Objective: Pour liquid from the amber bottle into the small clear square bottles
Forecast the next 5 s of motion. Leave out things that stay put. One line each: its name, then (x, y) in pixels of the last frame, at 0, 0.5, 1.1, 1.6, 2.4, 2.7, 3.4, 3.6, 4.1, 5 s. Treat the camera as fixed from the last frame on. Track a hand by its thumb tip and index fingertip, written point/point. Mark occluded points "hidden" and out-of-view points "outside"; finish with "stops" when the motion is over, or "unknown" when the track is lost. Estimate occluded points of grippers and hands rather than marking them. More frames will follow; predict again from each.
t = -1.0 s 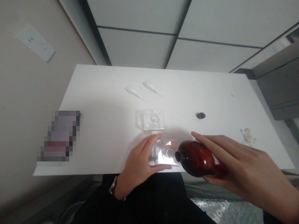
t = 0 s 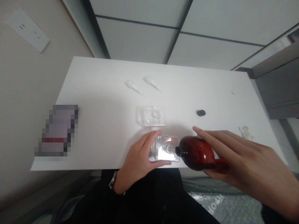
amber bottle: (202, 154) (203, 155) (205, 154) (205, 155) (206, 157) (205, 157) (206, 156) (207, 156) stops
right hand: (209, 156)/(196, 126) (210, 155)/(199, 125) (214, 155)/(197, 127) (215, 156)/(202, 124) (217, 156)/(200, 126) (217, 155)/(198, 126) (215, 155)/(197, 129) (217, 156)/(200, 127) (219, 154)/(202, 128) (218, 159)/(204, 126)

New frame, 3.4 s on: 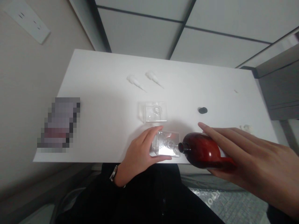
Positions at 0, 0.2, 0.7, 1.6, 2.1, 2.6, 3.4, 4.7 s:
right hand: (216, 151)/(199, 124) (218, 152)/(203, 122) (220, 150)/(204, 123) (219, 155)/(207, 120) (222, 156)/(211, 120) (222, 157)/(213, 122) (222, 155)/(211, 120) (211, 157)/(202, 122)

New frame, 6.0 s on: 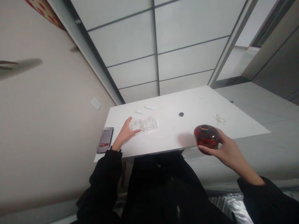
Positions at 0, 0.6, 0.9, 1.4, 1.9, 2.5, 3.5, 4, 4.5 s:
amber bottle: (206, 139) (203, 132) (193, 130) (177, 126) (173, 123) (172, 122) (171, 121) (173, 121) (174, 120)
small clear square bottle: (150, 124) (161, 130) (160, 135) (162, 136) stops
left hand: (140, 127)/(135, 117) (161, 135)/(160, 123) (163, 140)/(158, 126) (164, 142)/(157, 125) stops
right hand: (197, 143)/(203, 127) (194, 141)/(206, 122) (189, 139)/(194, 120) (180, 133)/(173, 116) (177, 130)/(167, 113) (177, 129)/(166, 114) (177, 126)/(163, 114) (179, 125)/(164, 114) (181, 124)/(165, 113)

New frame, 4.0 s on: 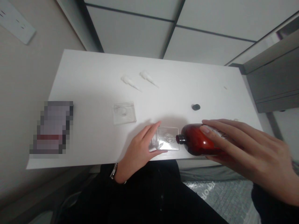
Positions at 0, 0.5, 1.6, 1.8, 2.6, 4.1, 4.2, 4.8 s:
amber bottle: (208, 140) (211, 140) (217, 141) (217, 141) (217, 141) (219, 141) stops
right hand: (206, 143)/(202, 126) (211, 142)/(209, 126) (225, 143)/(214, 129) (228, 144)/(213, 130) (234, 148)/(217, 128) (229, 152)/(211, 131) (231, 152)/(212, 131) (230, 154)/(213, 135)

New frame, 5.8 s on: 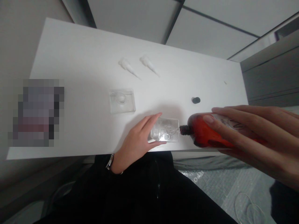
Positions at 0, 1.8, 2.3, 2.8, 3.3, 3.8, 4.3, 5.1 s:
amber bottle: (221, 131) (210, 132) (208, 133) (205, 135) (203, 136) (201, 136) (202, 124) (203, 124)
small clear square bottle: (165, 130) (165, 130) (165, 130) (165, 130) (164, 129) (162, 129) (163, 129) (157, 114)
left hand: (165, 143)/(164, 114) (166, 143)/(160, 116) (166, 143)/(161, 117) (166, 142)/(160, 117) (166, 142)/(160, 117) (165, 145)/(160, 112) (154, 139)/(157, 127) (155, 119)/(167, 89)
right hand: (230, 143)/(215, 123) (229, 146)/(198, 127) unknown

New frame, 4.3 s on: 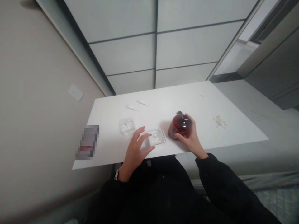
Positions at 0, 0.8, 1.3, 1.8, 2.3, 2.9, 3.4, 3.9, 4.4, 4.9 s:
amber bottle: (180, 127) (179, 126) (179, 126) (179, 126) (181, 128) (167, 114) (164, 114) stops
small clear square bottle: (127, 126) (127, 126) (130, 125) (133, 127) (137, 124) (139, 120) (135, 121) stops
small clear square bottle: (156, 137) (150, 128) (148, 120) stops
white pump dispenser top: (131, 108) (131, 108) (131, 108) (131, 108) (131, 108) (131, 108) (131, 108) (131, 109) (113, 106) (120, 113)
left hand: (152, 146)/(151, 136) (151, 132)/(151, 112) (137, 132)/(131, 112) (138, 134)/(136, 114) (146, 133)/(143, 110) (146, 125)/(144, 106) (125, 114)/(125, 111) (133, 110)/(132, 106) (116, 108)/(113, 107) (119, 113)/(121, 112)
right hand: (174, 134)/(185, 115) (193, 123)/(192, 118) (202, 125)/(192, 125) (197, 123)/(190, 125) (186, 135)/(185, 121) (162, 124)/(167, 105) (195, 111)/(195, 113) (180, 108)/(182, 106) (181, 109)/(180, 111) (182, 107)/(181, 109)

